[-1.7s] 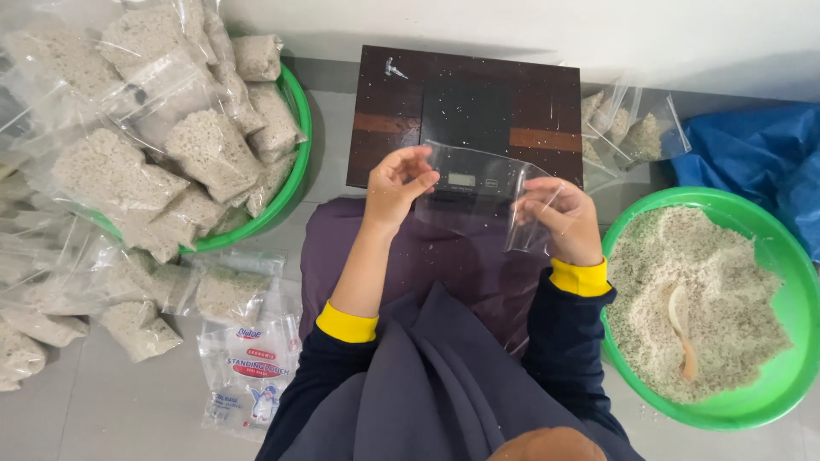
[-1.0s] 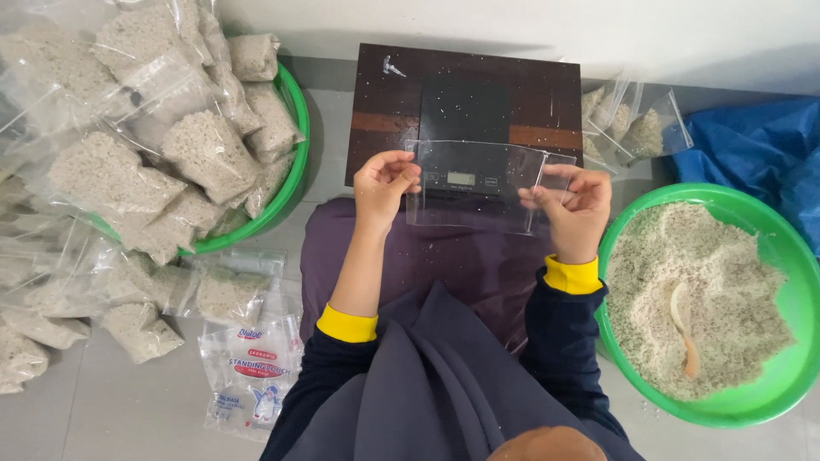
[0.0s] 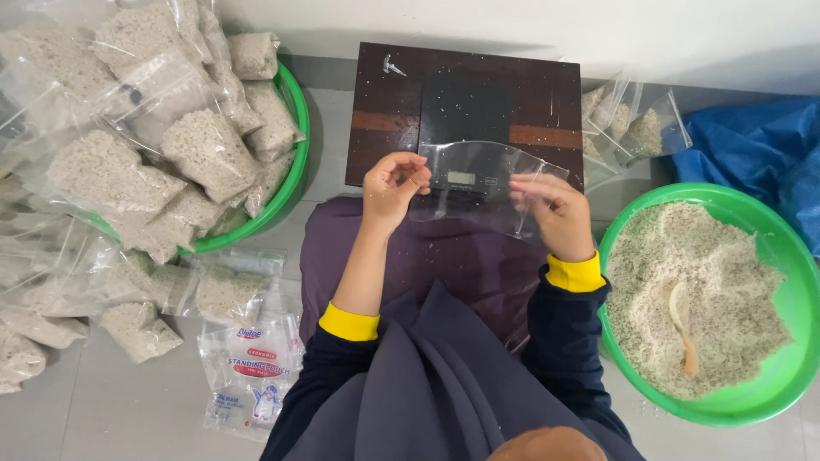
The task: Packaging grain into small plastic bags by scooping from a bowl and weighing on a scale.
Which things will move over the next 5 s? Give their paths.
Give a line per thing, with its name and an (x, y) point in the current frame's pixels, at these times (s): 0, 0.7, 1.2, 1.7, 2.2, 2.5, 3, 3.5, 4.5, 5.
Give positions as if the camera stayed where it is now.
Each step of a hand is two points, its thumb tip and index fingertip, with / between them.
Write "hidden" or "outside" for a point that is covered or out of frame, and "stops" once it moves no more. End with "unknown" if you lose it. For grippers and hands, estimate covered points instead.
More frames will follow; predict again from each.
clear plastic zip pouch: (487, 187) (492, 202) (485, 204) (482, 221) (492, 244) (499, 227) (469, 191) (467, 189) (464, 188) (485, 186)
left hand: (429, 170)/(423, 159) (484, 246)/(453, 144) (497, 255)/(488, 153) (495, 276)/(494, 166) (497, 245)/(532, 208) (495, 242)/(516, 210) (499, 219)/(495, 227) (488, 218)/(486, 222) (466, 207)/(462, 214) (476, 220)/(464, 213)
right hand: (524, 191)/(514, 186) (494, 224)/(515, 174) (475, 222)/(486, 178) (480, 243)/(487, 190) (502, 209)/(497, 205) (504, 206)/(490, 204) (504, 213)/(487, 183) (508, 213)/(488, 186) (498, 200)/(491, 193) (487, 259)/(485, 142)

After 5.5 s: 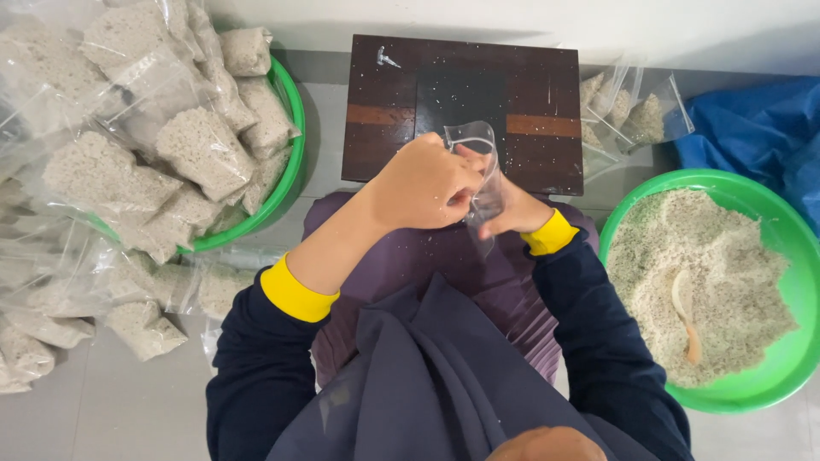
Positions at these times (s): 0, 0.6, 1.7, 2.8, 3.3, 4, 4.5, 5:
clear plastic zip pouch: (477, 183) (467, 171) (486, 213) (467, 185) (469, 182) (465, 172) (473, 173) (463, 193)
left hand: (463, 200)/(452, 199) (465, 181)/(455, 161) (484, 225)/(489, 224) (456, 223)/(462, 205) (457, 222)/(461, 204) (431, 208)/(449, 199) (453, 217)/(446, 218) (464, 228)/(462, 218)
right hand: (473, 250)/(455, 169) (498, 246)/(464, 163) (491, 191)/(483, 189) (512, 170)/(520, 151) (521, 165)/(522, 151) (525, 173)/(516, 164) (531, 164)/(524, 156) (456, 264)/(480, 145)

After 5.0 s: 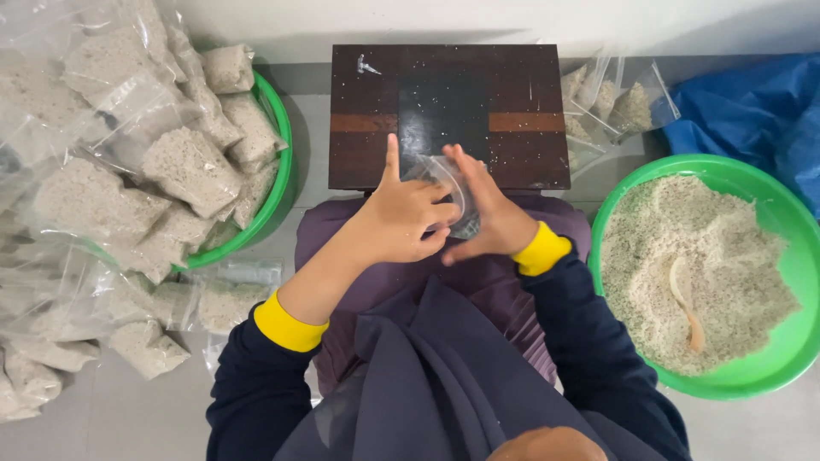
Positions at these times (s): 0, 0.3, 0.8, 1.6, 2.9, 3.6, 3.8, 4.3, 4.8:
clear plastic zip pouch: (443, 195) (447, 207) (473, 199) (655, 228) (671, 256) (673, 255) (687, 254) (709, 275) (713, 272)
cream plastic rice spoon: (683, 302) (683, 302) (683, 302) (707, 273) (750, 291) (712, 269) (735, 290) (805, 308) (763, 275)
left hand: (447, 229)/(445, 219) (443, 235)/(447, 219) (490, 236)/(468, 163) (656, 272)/(676, 191) (668, 290)/(689, 225) (668, 292)/(693, 223) (691, 293)/(702, 220) (701, 313)/(732, 243) (713, 308)/(736, 243)
right hand: (442, 265)/(456, 147) (431, 243)/(427, 176) (445, 266)/(457, 160) (679, 274)/(687, 265) (739, 325)/(748, 316) (701, 295)/(697, 292) (731, 315)/(726, 312) outside/(806, 332) (736, 297)/(737, 316)

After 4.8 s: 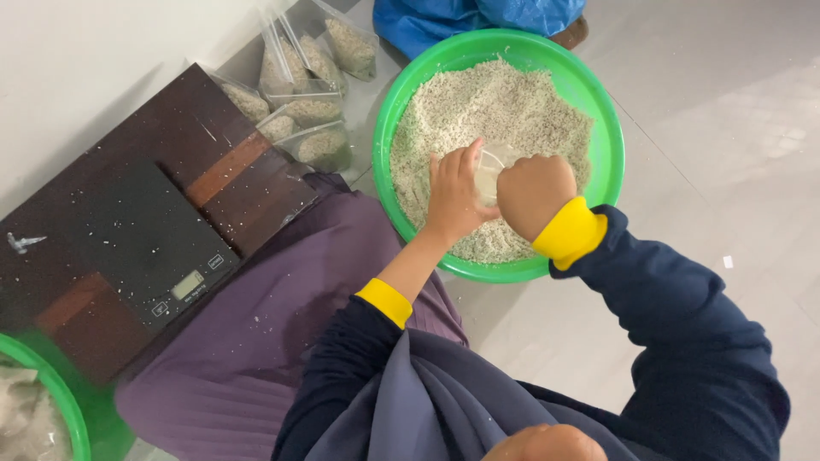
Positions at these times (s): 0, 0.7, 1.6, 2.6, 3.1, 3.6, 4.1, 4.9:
clear plastic zip pouch: (484, 178) (464, 143) (467, 167) (475, 177) (473, 176) (476, 177) (485, 178) (477, 177)
cream plastic rice spoon: (495, 181) (539, 177) (554, 170) (537, 160) (533, 215) (569, 192) (498, 173) (520, 208)
left hand: (508, 207)/(480, 141) (479, 164)/(448, 117) (477, 197)/(461, 133) (481, 200)/(474, 146) (479, 201)/(470, 144) (490, 201)/(472, 145) (489, 203)/(476, 145) (489, 205)/(470, 150)
right hand: (512, 190)/(523, 206) (562, 185)/(568, 193) (578, 179)/(574, 178) (572, 176)/(582, 188) (545, 213)/(549, 218) (605, 192)/(591, 194) (516, 160)/(529, 164) (496, 218)/(516, 168)

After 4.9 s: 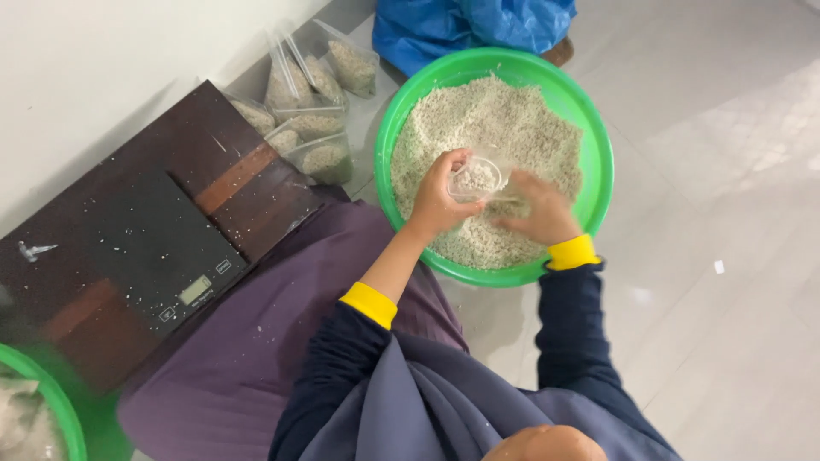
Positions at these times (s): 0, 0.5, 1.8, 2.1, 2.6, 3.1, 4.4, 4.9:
clear plastic zip pouch: (475, 179) (479, 158) (475, 169) (475, 167) (498, 148) (499, 159) (525, 166) (532, 168)
left hand: (487, 206)/(468, 154) (492, 213)/(453, 126) (459, 220)/(445, 172) (450, 209)/(442, 191) (456, 213)/(443, 171) (437, 190)/(438, 194) (470, 200)/(471, 184) (476, 201)/(477, 198)
right hand: (494, 221)/(512, 172) (454, 195)/(466, 155) (439, 208)/(464, 153) (447, 211)/(467, 156) (469, 171)/(488, 146) (473, 165)/(497, 152) (518, 160)/(511, 154) (526, 162)/(519, 148)

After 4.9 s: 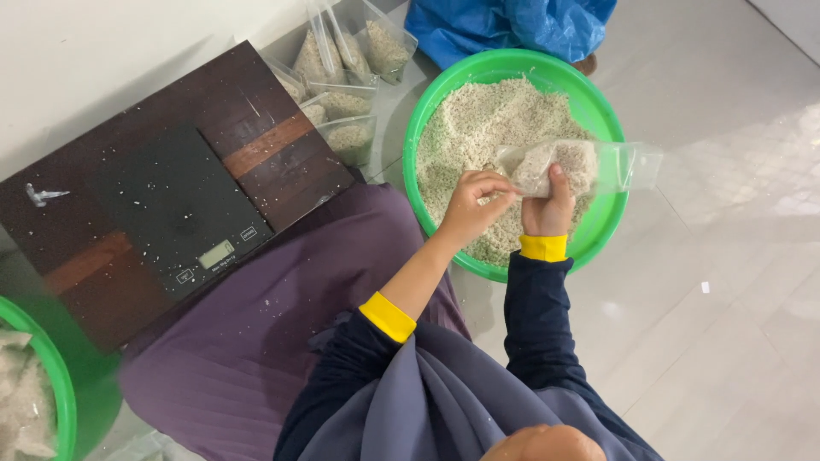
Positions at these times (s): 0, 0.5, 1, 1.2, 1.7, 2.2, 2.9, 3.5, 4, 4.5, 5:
clear plastic zip pouch: (573, 169) (574, 172) (584, 159) (581, 157) (582, 160) (547, 148) (552, 156) (559, 170) (559, 169) (550, 165) (539, 165)
left hand: (517, 194)/(516, 192) (505, 176)/(506, 179) (506, 189)/(510, 184) (496, 186)/(500, 185) (490, 173)/(498, 172) (494, 175)/(482, 167) (493, 176)/(482, 179) (492, 181)/(486, 178) (508, 192)/(493, 163) (473, 167)/(479, 164) (477, 173)/(480, 178)
right hand: (563, 163)/(556, 149) (568, 162)/(571, 143) (584, 157)/(590, 135) (546, 170)/(599, 127) (565, 165)/(606, 129) (560, 175)/(561, 134) (528, 161)/(545, 146) (540, 175)/(573, 154) (544, 168)/(570, 152) (532, 178)/(560, 157) (523, 187)/(543, 144)

